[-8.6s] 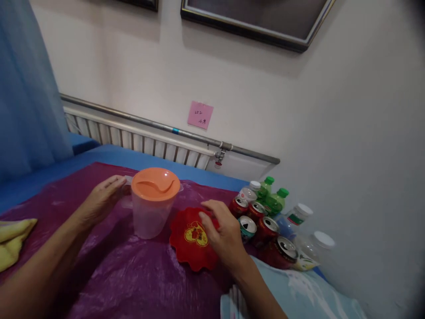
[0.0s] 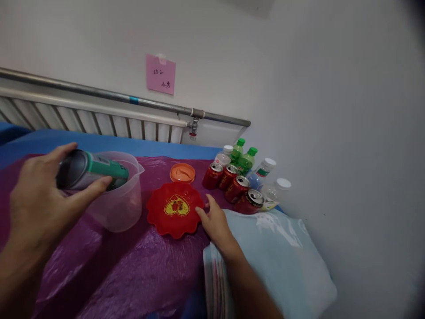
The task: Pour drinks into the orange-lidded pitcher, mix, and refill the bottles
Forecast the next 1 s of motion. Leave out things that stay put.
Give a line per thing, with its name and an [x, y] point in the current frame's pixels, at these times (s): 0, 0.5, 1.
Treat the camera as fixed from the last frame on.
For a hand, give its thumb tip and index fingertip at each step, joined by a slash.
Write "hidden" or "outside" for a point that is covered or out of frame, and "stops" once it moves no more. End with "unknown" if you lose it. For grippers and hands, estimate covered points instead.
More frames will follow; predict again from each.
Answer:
red scalloped dish: [175, 209] [179, 205] [191, 160]
green can: [93, 172] [86, 165] [76, 155]
right hand: [197, 207]/[201, 195] [201, 204]/[201, 200] [220, 162]/[220, 157]

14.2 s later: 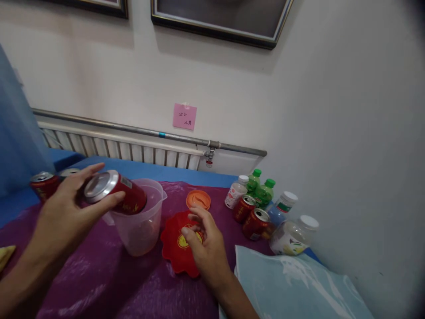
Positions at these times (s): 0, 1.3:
right hand: [187, 229]/[188, 209] [189, 233]/[186, 219]

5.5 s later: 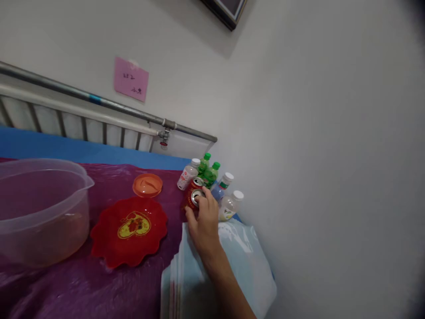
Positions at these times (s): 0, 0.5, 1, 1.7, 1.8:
red can with yellow lettering: [193, 200] outside outside [2, 188] [3, 188]
right hand: [190, 207]/[191, 200] outside [120, 228]/[120, 203] [138, 222]/[136, 207] [138, 222]/[136, 208]

